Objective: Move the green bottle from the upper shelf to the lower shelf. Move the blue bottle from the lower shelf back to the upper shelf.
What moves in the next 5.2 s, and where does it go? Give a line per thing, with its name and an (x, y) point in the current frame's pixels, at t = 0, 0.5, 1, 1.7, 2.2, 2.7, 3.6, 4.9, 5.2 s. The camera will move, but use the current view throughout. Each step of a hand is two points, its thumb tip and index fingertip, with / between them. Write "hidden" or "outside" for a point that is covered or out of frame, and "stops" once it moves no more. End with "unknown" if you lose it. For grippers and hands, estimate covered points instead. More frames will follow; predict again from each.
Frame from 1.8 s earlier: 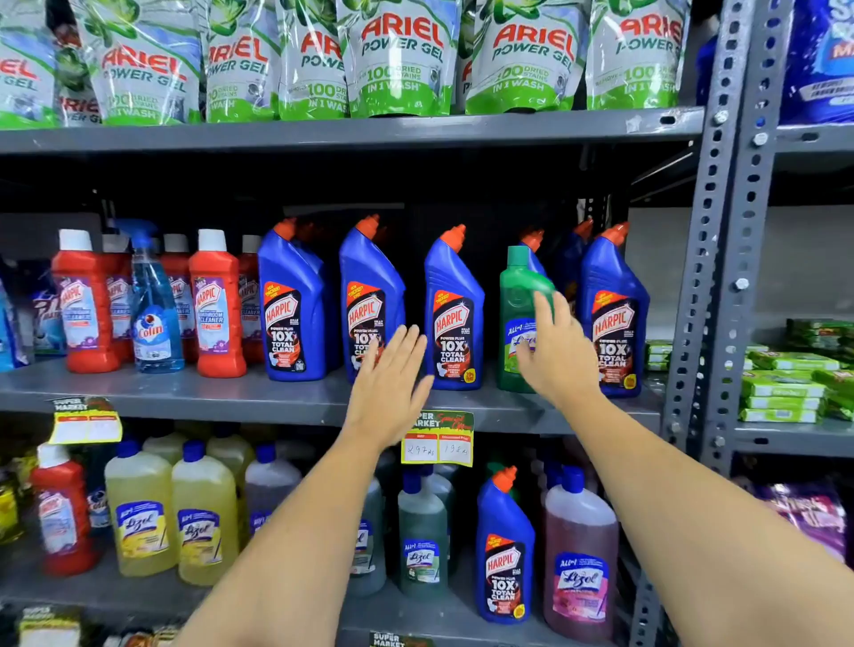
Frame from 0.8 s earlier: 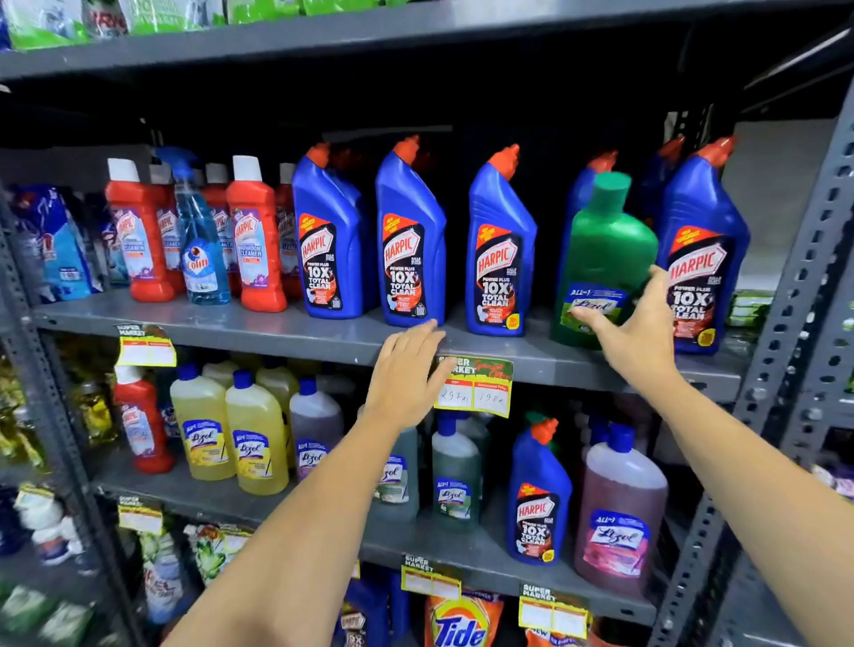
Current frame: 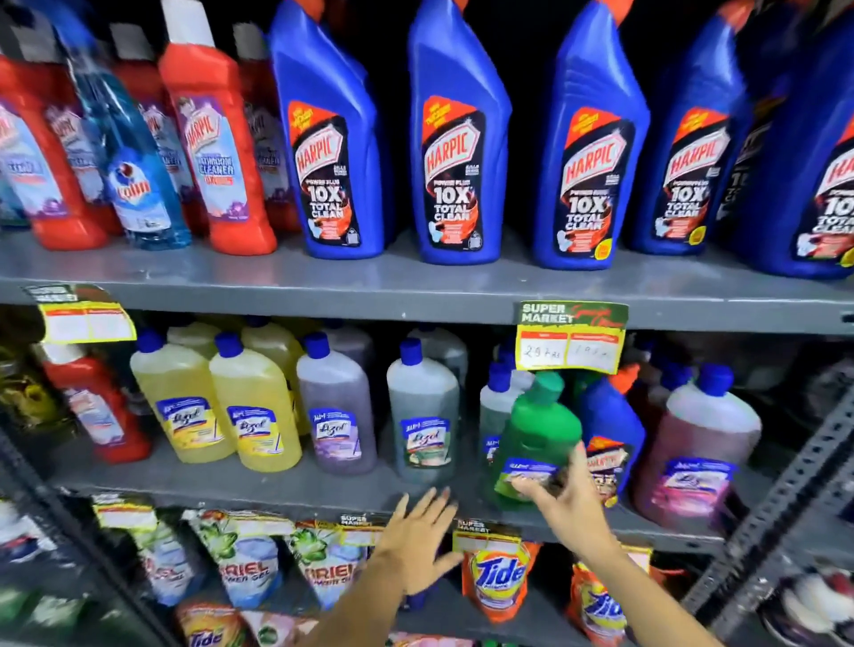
green Lizol bottle: (535, 444) (510, 456) (517, 455) (517, 455) (517, 455) (517, 455) (517, 455) (517, 455) (510, 451)
blue Harpic toilet cleaner bottle: (608, 438) (608, 438) (608, 438) (629, 455) outside (726, 142) (718, 143) (704, 207) (704, 207)
left hand: (461, 547)/(454, 494) (462, 557)/(456, 498) (462, 555)/(456, 497) (491, 484)/(517, 460) (540, 289)/(527, 274) (537, 290)/(530, 272) (533, 293)/(527, 275) (475, 480)/(464, 443) (470, 549)/(453, 495)
right hand: (515, 484)/(540, 441) (501, 497)/(515, 454) (586, 464)/(633, 448) (569, 476)/(653, 448) (761, 202)/outside (654, 186)/(773, 154) (637, 235)/(734, 185) (505, 465)/(560, 425) (464, 482)/(535, 439)

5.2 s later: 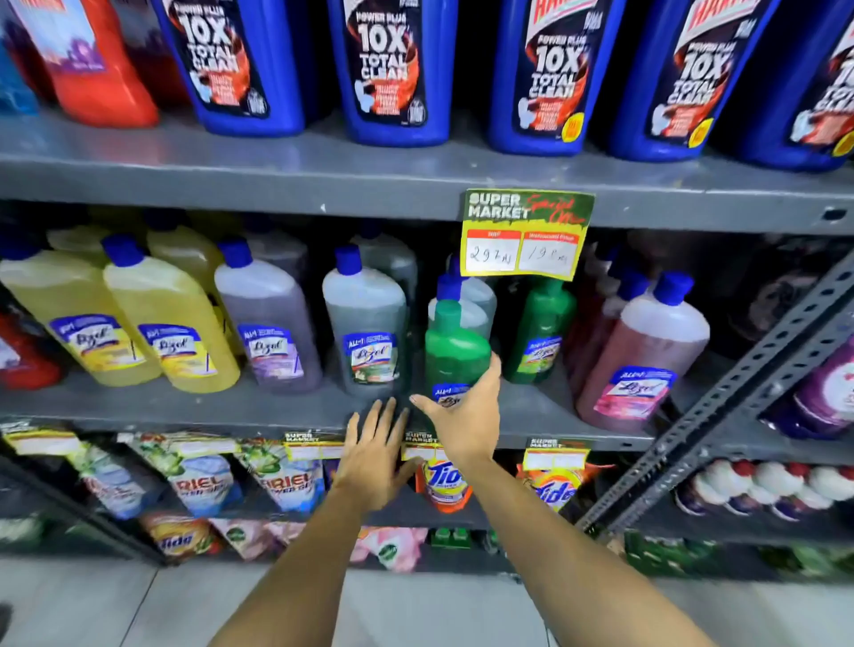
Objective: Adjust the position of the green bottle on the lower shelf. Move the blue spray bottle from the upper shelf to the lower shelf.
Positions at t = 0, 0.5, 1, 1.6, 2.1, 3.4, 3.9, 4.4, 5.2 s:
green Lizol bottle: (456, 365) (496, 361) (556, 358) (556, 354) (558, 355) hidden hidden hidden hidden
blue Colin spray bottle: (9, 83) (9, 83) (9, 83) (9, 83) (9, 83) (9, 83) (9, 83) outside outside
left hand: (418, 458)/(402, 409) (418, 456)/(405, 407) (416, 455)/(404, 408) (418, 455)/(403, 408) (419, 456)/(403, 407) outside outside outside outside
right hand: (410, 397)/(485, 353) (453, 394)/(511, 363) (506, 388)/(576, 358) (505, 389)/(565, 365) (506, 389)/(563, 362) outside outside outside outside

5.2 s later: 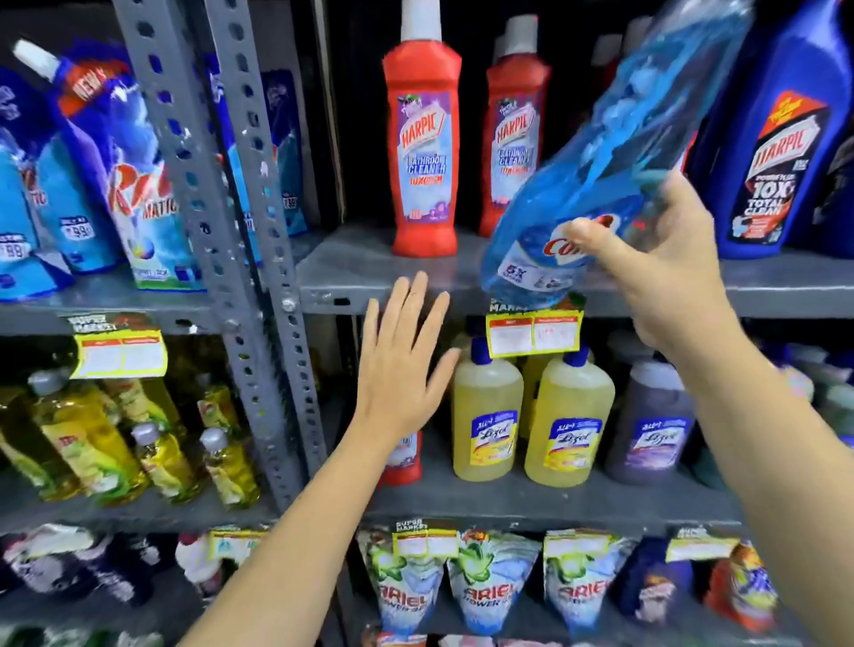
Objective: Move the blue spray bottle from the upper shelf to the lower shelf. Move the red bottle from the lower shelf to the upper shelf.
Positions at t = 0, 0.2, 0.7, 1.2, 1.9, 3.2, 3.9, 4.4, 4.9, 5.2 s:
blue Colin spray bottle: (617, 160) (566, 272) (471, 431) (466, 428) stops
red Harpic bathroom cleaner bottle: (404, 451) (404, 451) (404, 451) (404, 451) (396, 414) (604, 79) (557, 144) (538, 144) stops
left hand: (451, 342)/(440, 293) (420, 421)/(410, 374) (410, 522)/(396, 479) (410, 537)/(395, 493) (404, 538)/(391, 494) (446, 315)/(436, 267) (454, 314)/(435, 276) stops
right hand: (567, 220)/(603, 177) (517, 371)/(539, 316) (467, 474)/(479, 441) (459, 466)/(479, 434) (388, 439)/(414, 407) (568, 121)/(595, 97) (498, 235)/(579, 172) (494, 225)/(552, 179) stops

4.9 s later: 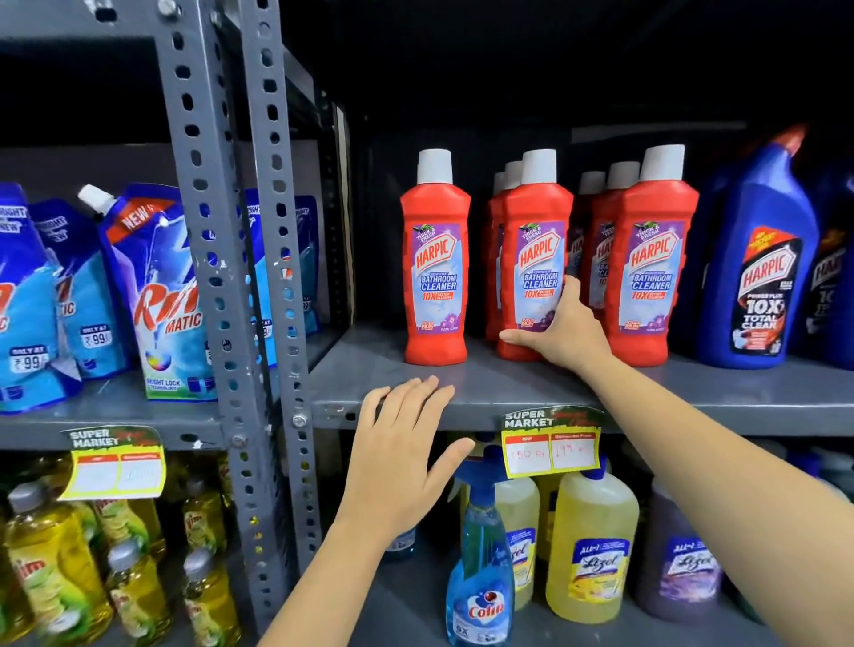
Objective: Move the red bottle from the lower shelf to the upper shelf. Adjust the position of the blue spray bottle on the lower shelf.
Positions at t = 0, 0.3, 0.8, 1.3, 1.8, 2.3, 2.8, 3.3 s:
blue Colin spray bottle: (480, 566) (480, 566) (480, 566) (480, 566) (479, 553) (432, 541) (394, 526) (391, 525)
left hand: (465, 432)/(448, 394) (464, 432)/(449, 393) (459, 438)/(445, 388) (418, 620)/(405, 565) outside/(398, 632) stops
right hand: (499, 336)/(551, 294) (498, 337)/(553, 295) (522, 312)/(579, 274) (506, 533)/(516, 519) (470, 604)/(503, 561) (428, 584)/(458, 557) (390, 572)/(417, 540) (388, 574)/(413, 538)

